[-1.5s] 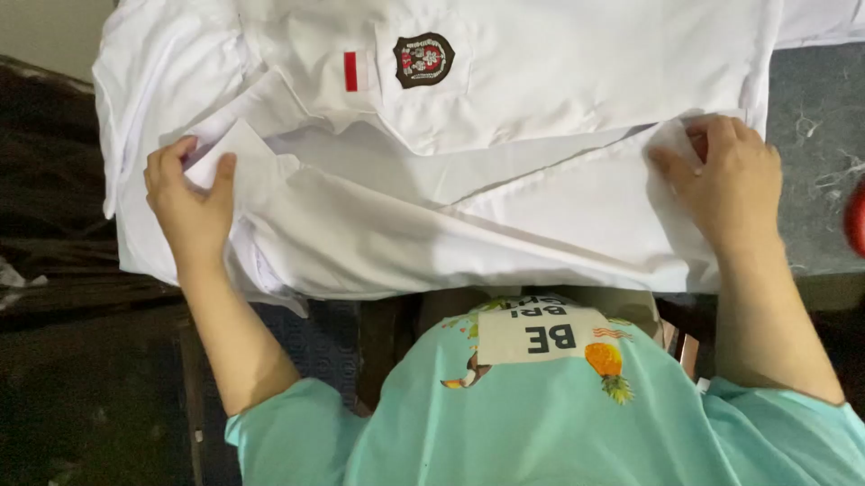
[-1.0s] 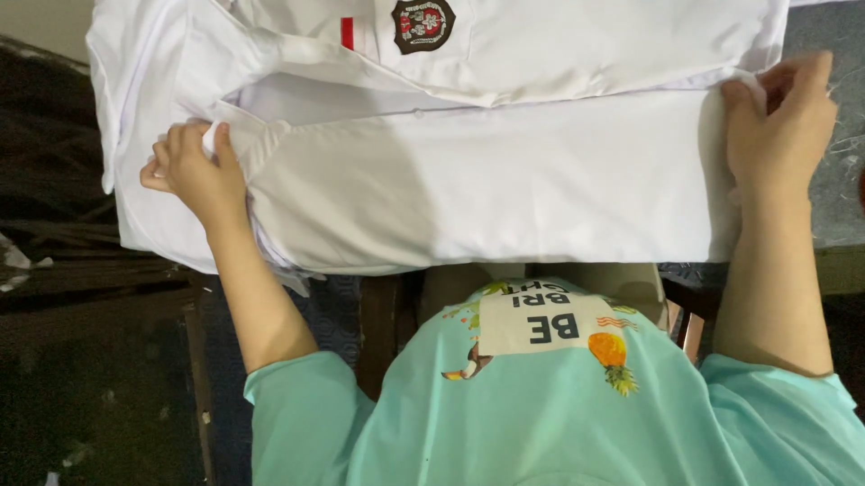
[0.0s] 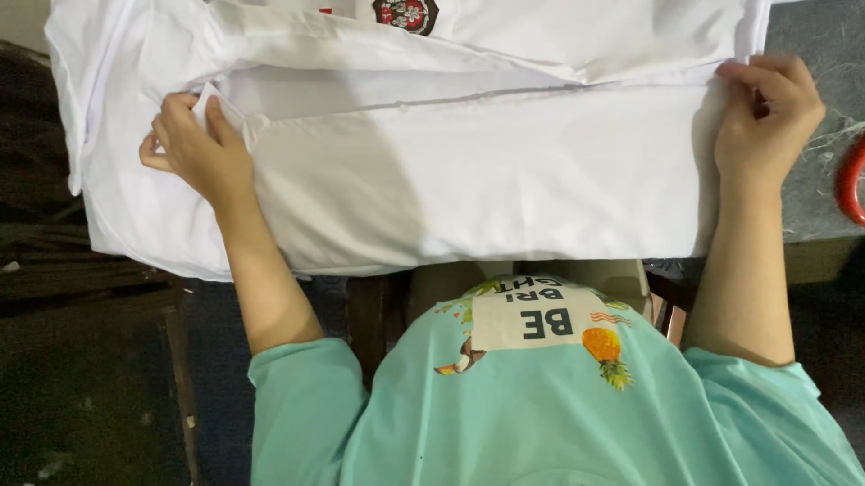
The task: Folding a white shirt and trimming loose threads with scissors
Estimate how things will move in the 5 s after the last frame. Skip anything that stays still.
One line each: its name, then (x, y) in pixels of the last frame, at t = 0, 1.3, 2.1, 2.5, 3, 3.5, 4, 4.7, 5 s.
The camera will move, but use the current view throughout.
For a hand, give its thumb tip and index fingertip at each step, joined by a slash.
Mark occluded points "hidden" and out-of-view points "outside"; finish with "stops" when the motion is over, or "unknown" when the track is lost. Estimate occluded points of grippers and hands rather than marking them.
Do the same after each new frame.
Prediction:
white shirt with pocket badge: (453, 94) (452, 106) (442, 109) (450, 103) (451, 104) (449, 105) (430, 111) stops
red-handled scissors: (853, 169) (853, 169) (853, 169) (853, 169) (853, 169) (853, 169) (853, 169) outside (646, 190)
left hand: (209, 102)/(204, 106) (247, 241)/(256, 253) (276, 110)/(256, 118) (334, 21)/(317, 70) (282, 53)/(286, 90) (458, 99)/(481, 60) (460, 115)/(468, 98) (580, 206)/(589, 207) (505, 138)/(512, 123)
right hand: (738, 75)/(723, 67) (706, 246)/(696, 259) (784, 95)/(779, 103) (746, 39)/(749, 58) (757, 36)/(763, 60) (802, 31)/(782, 21) outside outside (683, 225)/(674, 181)

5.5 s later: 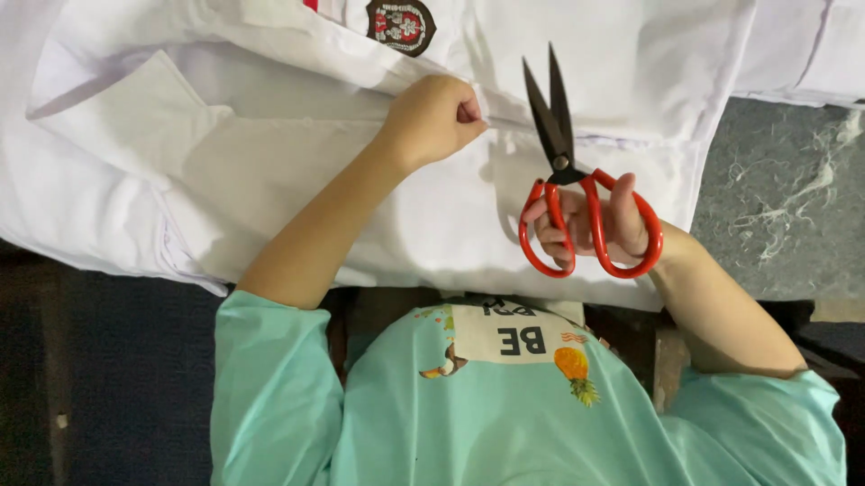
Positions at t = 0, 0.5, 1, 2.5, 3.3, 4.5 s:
red-handled scissors: (568, 175) (556, 175) (552, 171) (547, 165) (559, 158) (856, 226)
left hand: (483, 125)/(470, 129) (471, 134)/(469, 127) (466, 133)/(465, 132) (472, 136)/(464, 139) (466, 108)/(458, 114) (722, 145)/(750, 148)
right hand: (634, 178)/(526, 225) (622, 160)/(569, 258) (604, 157)/(579, 252) (585, 167)/(584, 243) (600, 160)/(586, 235) (771, 201)/(803, 265)

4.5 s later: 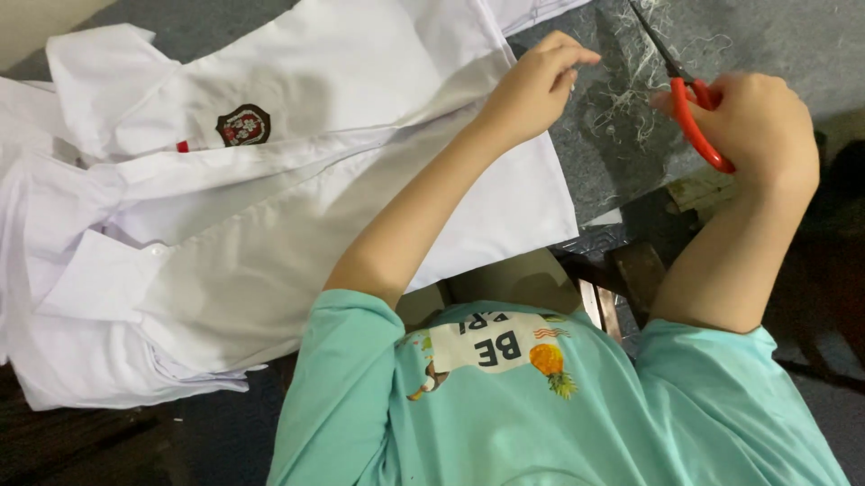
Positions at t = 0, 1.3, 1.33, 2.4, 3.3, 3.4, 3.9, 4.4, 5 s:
white shirt with pocket badge: (304, 175) (324, 169) (326, 167) (327, 179) (332, 179) (338, 173) (336, 177) (319, 176) (347, 184)
red-handled scissors: (683, 84) (653, 95) (653, 95) (653, 95) (653, 95) (653, 95) (653, 95) hidden hidden
left hand: (572, 74)/(600, 63) (242, 227)/(230, 213) (240, 228)/(230, 215) (230, 230)/(224, 231) (98, 280)/(77, 284) (118, 287)/(68, 286) (117, 267)/(53, 266) (72, 210)/(51, 170) (141, 295)/(143, 281)
right hand: (651, 94)/(720, 133) (540, 103)/(554, 78) (540, 100)/(553, 80) (520, 148)/(517, 134) (654, 65)/(653, 111) (656, 90)/(652, 66) (568, 97)/(566, 86) (559, 62)/(565, 47) (582, 52)/(584, 46)

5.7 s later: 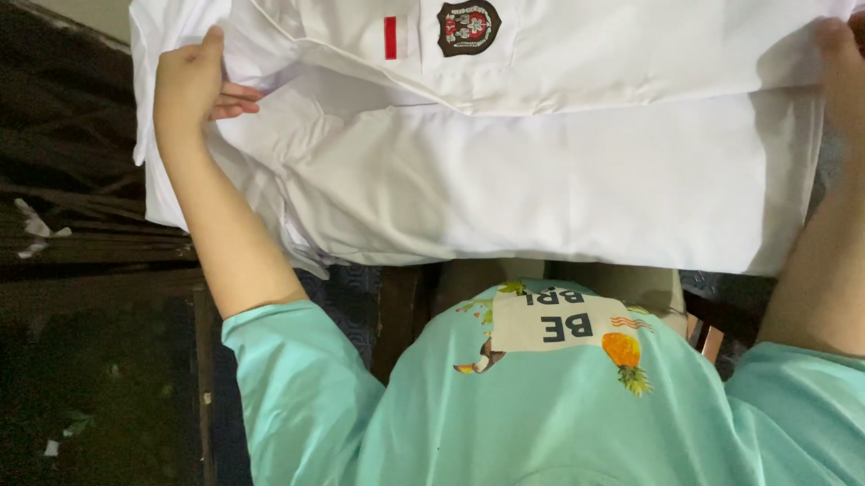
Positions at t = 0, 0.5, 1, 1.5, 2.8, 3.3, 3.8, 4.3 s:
white shirt with pocket badge: (514, 111) (513, 98) (511, 101) (506, 101) (513, 105) (507, 107) (510, 109) (519, 77)
left hand: (218, 25)/(234, 64) (229, 63)/(201, 54) (145, 29)/(155, 32) (236, 98)/(236, 66) (255, 92)/(203, 67) (261, 96)/(254, 76) (272, 33)/(222, 3) outside
right hand: (832, 14)/(833, 32) (827, 18)/(809, 52) (834, 18)/(816, 33) (821, 31)/(827, 35) (795, 37)/(823, 47) (769, 60)/(799, 77) unknown

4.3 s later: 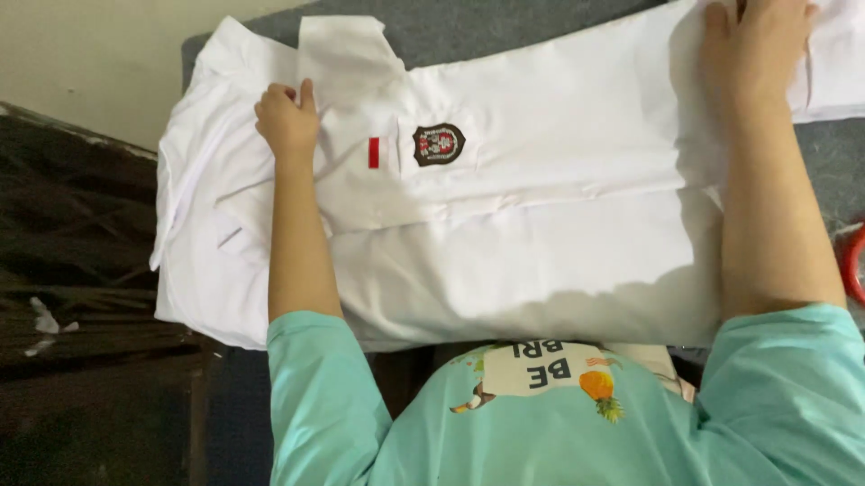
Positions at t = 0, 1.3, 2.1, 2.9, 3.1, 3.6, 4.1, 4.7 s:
white shirt with pocket badge: (487, 203) (476, 228) (480, 220) (480, 214) (488, 220) (488, 218) (478, 211) (480, 217)
left hand: (304, 84)/(294, 100) (315, 13)/outside (376, 34)/(358, 11) (330, 26)/(310, 20) (314, 43)/(312, 49) (286, 75)/(297, 73) (299, 109)/(284, 118) (293, 114)/(273, 138)
right hand: (727, 17)/(744, 13) (525, 159)/(524, 143) (388, 9)/outside (392, 7)/outside (412, 16)/(400, 8) (420, 6)/(431, 1) (392, 25)/(396, 26) (404, 37)/(409, 32)

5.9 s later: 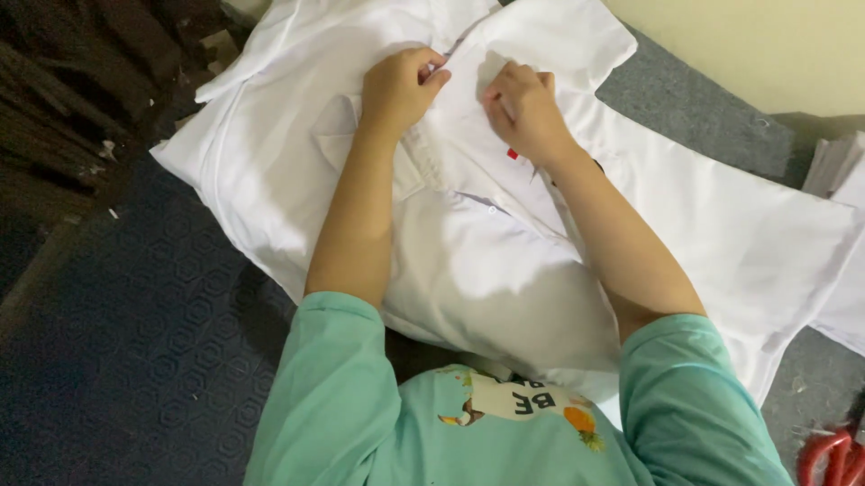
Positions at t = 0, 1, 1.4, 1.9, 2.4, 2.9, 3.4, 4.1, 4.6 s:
white shirt with pocket badge: (554, 254) (559, 247) (564, 250) (567, 245) (574, 251) (574, 251) (574, 251) (564, 242) (547, 242)
left hand: (445, 76)/(443, 70) (446, 140)/(436, 68) (448, 139)/(437, 69) (431, 67)/(438, 50) (503, 178)/(469, 121) (587, 190)/(578, 142) (603, 244)/(624, 150) (623, 208)/(619, 153) (631, 269)/(658, 208)
right hand: (498, 104)/(490, 106) (463, 117)/(465, 119) (630, 48)/(624, 49) (664, 157)/(679, 126) (692, 289)/(724, 256) (684, 226)/(683, 211) (659, 185)/(658, 190) (795, 144)/(821, 160) (840, 208)/(841, 205)

